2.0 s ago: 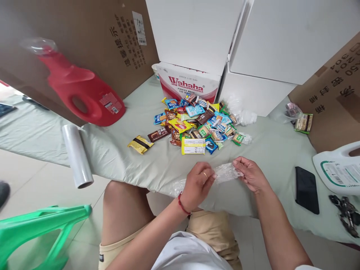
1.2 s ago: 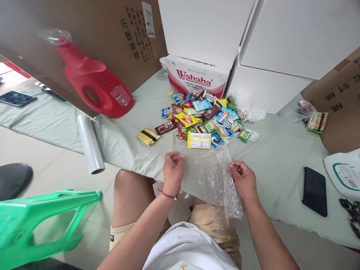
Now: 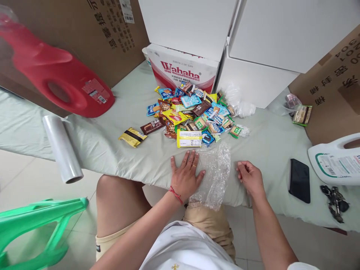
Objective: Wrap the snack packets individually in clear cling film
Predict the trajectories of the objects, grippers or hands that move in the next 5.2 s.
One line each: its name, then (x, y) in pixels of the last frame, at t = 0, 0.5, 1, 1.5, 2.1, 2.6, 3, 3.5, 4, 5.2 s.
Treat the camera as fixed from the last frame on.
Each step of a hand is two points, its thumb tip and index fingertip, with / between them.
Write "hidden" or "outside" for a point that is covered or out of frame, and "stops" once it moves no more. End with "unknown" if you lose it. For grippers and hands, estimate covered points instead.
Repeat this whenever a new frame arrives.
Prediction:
clear cling film sheet: (213, 175) (214, 175) (216, 177) (223, 175) (219, 188) (214, 188) (220, 187) (210, 188) stops
yellow snack packet with white label: (189, 139) (189, 139) (189, 139) (189, 139) (189, 139) (189, 139) (189, 139) (189, 139) (185, 138) (208, 171)
left hand: (204, 170)/(200, 154) (206, 172)/(201, 154) (206, 172)/(202, 154) (205, 171)/(202, 155) (202, 179)/(199, 162) (187, 179)/(184, 165) (204, 168)/(209, 164) (190, 164)/(193, 152) (189, 167)/(190, 153) (187, 165)/(191, 152)
right hand: (237, 161)/(236, 165) (232, 157)/(235, 163) (236, 161)/(239, 167) (253, 161)/(254, 165) (233, 167)/(229, 166) (195, 157)/(193, 147) (198, 161)/(192, 149) (199, 163)/(195, 154) (194, 141)/(193, 128) (207, 182)/(205, 163)

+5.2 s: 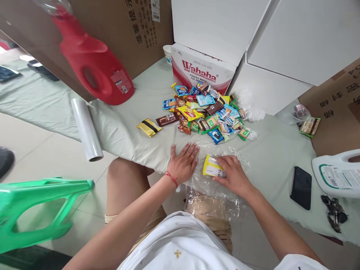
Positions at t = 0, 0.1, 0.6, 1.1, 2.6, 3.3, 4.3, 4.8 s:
clear cling film sheet: (217, 182) (217, 183) (215, 182) (211, 181) (220, 178) (220, 168) (217, 168) (223, 169)
yellow Nabati wafer packet: (190, 113) (190, 113) (190, 113) (187, 111) (222, 171) (222, 171) (222, 171) (223, 175)
left hand: (196, 159)/(200, 147) (196, 159)/(200, 148) (196, 159)/(200, 148) (196, 159)/(200, 148) (197, 160)/(200, 148) (192, 158)/(196, 146) (180, 157)/(181, 152) (222, 165)/(221, 168)
right hand: (213, 177)/(213, 159) (215, 178)/(215, 160) (217, 177)/(215, 160) (188, 119)/(195, 110) (224, 214)/(227, 188) (237, 170)/(233, 172) (240, 170)/(239, 169) (243, 167)/(241, 169)

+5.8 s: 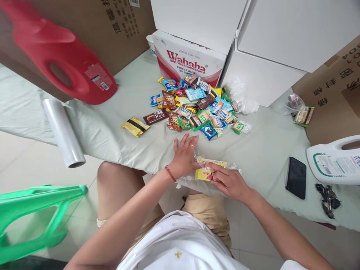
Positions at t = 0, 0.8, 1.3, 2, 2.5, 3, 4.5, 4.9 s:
clear cling film sheet: (208, 171) (198, 171) (203, 170) (215, 167) (211, 167) (225, 166) (214, 161) (213, 164)
yellow Nabati wafer packet: (211, 170) (210, 171) (211, 169) (211, 165) (210, 168) (213, 169) (214, 161) (213, 164)
left hand: (202, 162)/(198, 136) (166, 179)/(172, 182) (189, 169)/(185, 166) (205, 169)/(202, 171) (208, 177)/(213, 166) (212, 171)/(216, 159) (208, 170)/(210, 156) (200, 175)/(214, 167)
right hand: (214, 180)/(214, 184) (213, 182)/(213, 187) (215, 183)/(208, 177) (213, 179)/(201, 178) (221, 175)/(214, 165) (211, 175)/(204, 162) (210, 170)/(207, 163) (202, 179)/(200, 165)

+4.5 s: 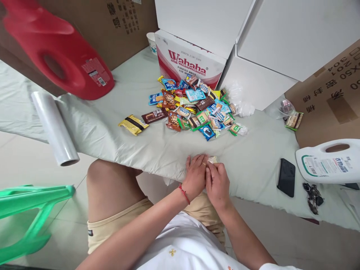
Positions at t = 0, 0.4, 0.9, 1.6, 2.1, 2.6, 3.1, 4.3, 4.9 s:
clear cling film sheet: (212, 161) (212, 164) (214, 168) (207, 171) (202, 171) (207, 167) (209, 168) stops
yellow Nabati wafer packet: (212, 161) (212, 164) (214, 168) (207, 171) (202, 171) (207, 167) stops
left hand: (206, 169)/(208, 156) (199, 174)/(213, 166) (212, 168)/(216, 158) (212, 179)/(209, 155) (197, 172)/(202, 162) (203, 173)/(205, 163) (205, 173)/(206, 159) (213, 157)/(210, 160) (208, 151)/(205, 156)
right hand: (208, 169)/(205, 163) (201, 178)/(199, 164) (196, 194)/(202, 174) (212, 173)/(205, 161) (207, 174)/(200, 160) (210, 180)/(211, 162) (214, 170)/(217, 161) (203, 186)/(203, 171) (205, 187)/(204, 170)

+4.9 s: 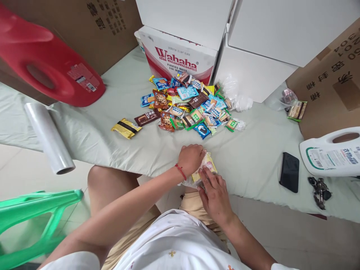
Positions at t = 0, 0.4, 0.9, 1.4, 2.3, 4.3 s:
clear cling film sheet: (206, 166) (206, 165) (209, 162) (205, 167) (192, 172) hidden
yellow Nabati wafer packet: (206, 167) (206, 166) (209, 162) (205, 167) (192, 172) hidden
left hand: (204, 150)/(201, 155) (202, 153)/(202, 154) (206, 167)/(205, 156) (206, 177)/(202, 161) (186, 183)/(184, 156) (131, 166)/(119, 175)
right hand: (201, 187)/(199, 170) (201, 189)/(199, 172) (202, 197)/(203, 180) (213, 175)/(206, 166) (197, 181)/(197, 161) (235, 142)/(234, 140)

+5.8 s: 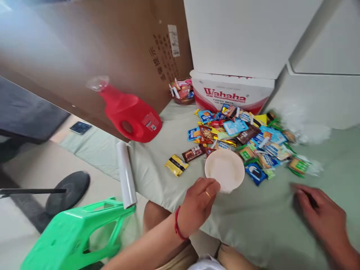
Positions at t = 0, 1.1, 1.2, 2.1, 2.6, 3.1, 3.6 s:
white paper cup: (224, 170) (238, 211) (235, 215) (250, 224) (246, 227) (256, 238) outside
crumpled white plastic wad: hidden (236, 204) (270, 185) (334, 141) stops
small clear plastic scrap: hidden hidden (233, 211) (300, 161) (354, 122) hidden hidden
left hand: (212, 189)/(221, 188) (221, 199)/(223, 199) (218, 198)/(220, 205) (226, 212)/(229, 195) (222, 210)/(227, 198) (229, 221)/(234, 203) (270, 244)/(262, 219)

